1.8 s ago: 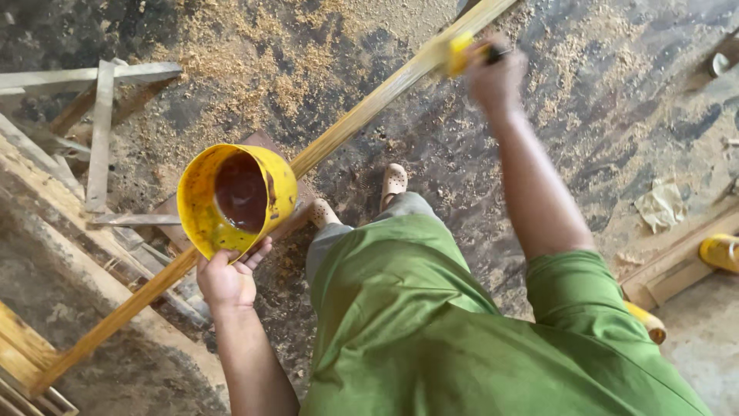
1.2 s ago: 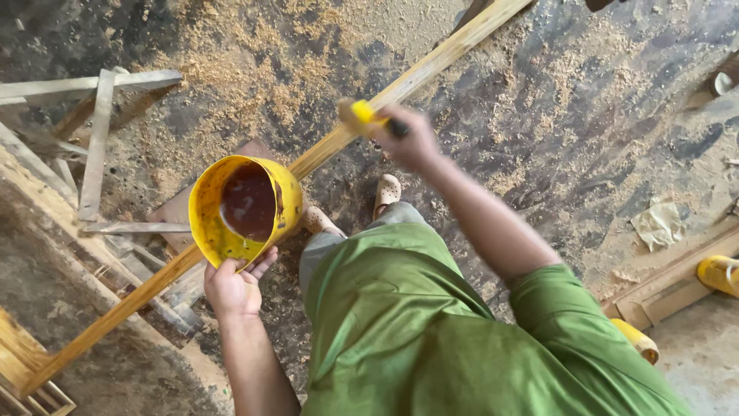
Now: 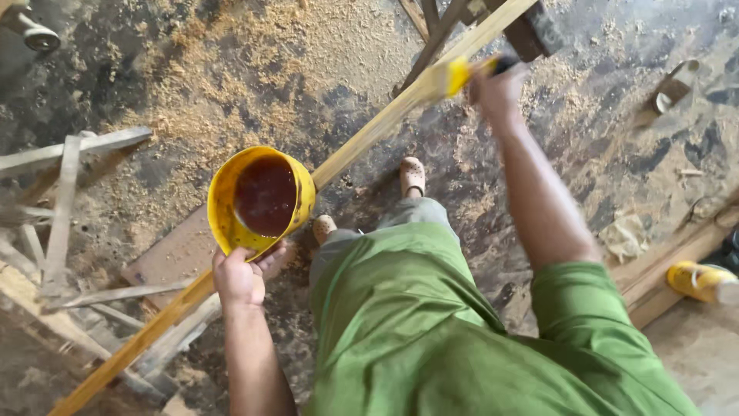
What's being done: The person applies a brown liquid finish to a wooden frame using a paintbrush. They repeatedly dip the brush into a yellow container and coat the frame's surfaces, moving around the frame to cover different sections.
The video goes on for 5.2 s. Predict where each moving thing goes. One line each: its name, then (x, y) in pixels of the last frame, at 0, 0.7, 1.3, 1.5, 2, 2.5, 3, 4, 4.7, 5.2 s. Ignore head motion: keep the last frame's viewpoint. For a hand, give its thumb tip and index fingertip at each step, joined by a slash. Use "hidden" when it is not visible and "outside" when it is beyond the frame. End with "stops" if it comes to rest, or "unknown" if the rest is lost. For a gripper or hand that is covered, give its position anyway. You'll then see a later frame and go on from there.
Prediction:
yellow plastic container: (261, 202) (328, 171) (334, 159) (335, 160) (333, 163) (336, 153) (343, 153) (324, 81) (311, 79) (244, 126)
yellow and black paintbrush: (464, 75) (458, 72) (470, 50) (514, 17) outside outside (449, 86) (385, 7) (389, 15) (337, 113)
left hand: (247, 247)/(247, 224) (324, 213)/(320, 197) (333, 197)/(332, 180) (333, 196)/(331, 179) (332, 197)/(329, 181) (332, 191)/(326, 173) (327, 190)/(316, 163) (309, 118)/(284, 113) (295, 115)/(270, 99) (241, 170)/(218, 153)
right hand: (479, 75)/(473, 78) (477, 62)/(478, 65) (478, 49)/(483, 50) (520, 7)/(527, 11) outside (583, 2)/(578, 4) (466, 78)/(468, 82) outside outside (330, 94)/(336, 99)

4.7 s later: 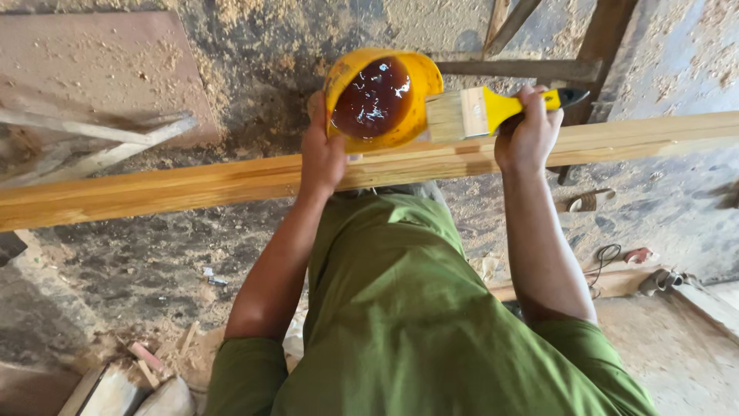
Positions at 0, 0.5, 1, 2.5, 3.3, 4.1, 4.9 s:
yellow plastic container: (382, 101) (272, 87) (196, 120) (135, 137) outside outside outside
yellow and black paintbrush: (501, 109) (378, 128) (460, 135) (463, 94) (301, 145) (50, 225) (382, 150)
left hand: (340, 125)/(323, 84) (242, 142)/(220, 95) (175, 174)/(161, 139) (128, 196)/(125, 168) outside outside outside
right hand: (528, 89)/(530, 94) (385, 104)/(387, 112) (460, 114)/(476, 113) (466, 74)/(496, 58) (294, 121)/(309, 126) (47, 218)/(52, 212) (378, 130)/(394, 133)

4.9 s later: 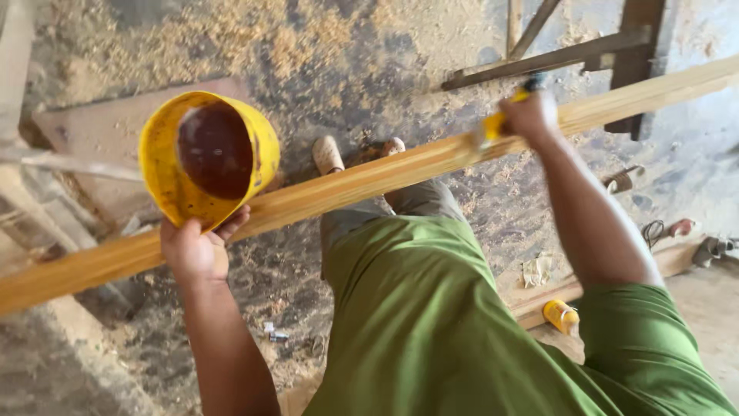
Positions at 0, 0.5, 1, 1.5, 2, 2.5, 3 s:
yellow plastic container: (209, 158) (366, 97) (489, 49) (497, 51) (455, 74) (431, 82) (461, 69)
yellow and black paintbrush: (499, 121) (463, 111) (639, 64) (666, 73) (518, 84) (614, 80) (562, 128)
left hand: (200, 212)/(197, 186) (350, 141)/(352, 119) (484, 98)/(473, 79) (489, 93)/(487, 78) (444, 115)/(443, 96) (418, 124)/(420, 104) (440, 106)/(444, 88)
right hand: (496, 102)/(508, 104) (464, 96)/(469, 104) (631, 73)/(660, 58) (674, 47)/(689, 42) (520, 64)/(526, 70) (614, 52)/(627, 46) (569, 129)/(577, 130)

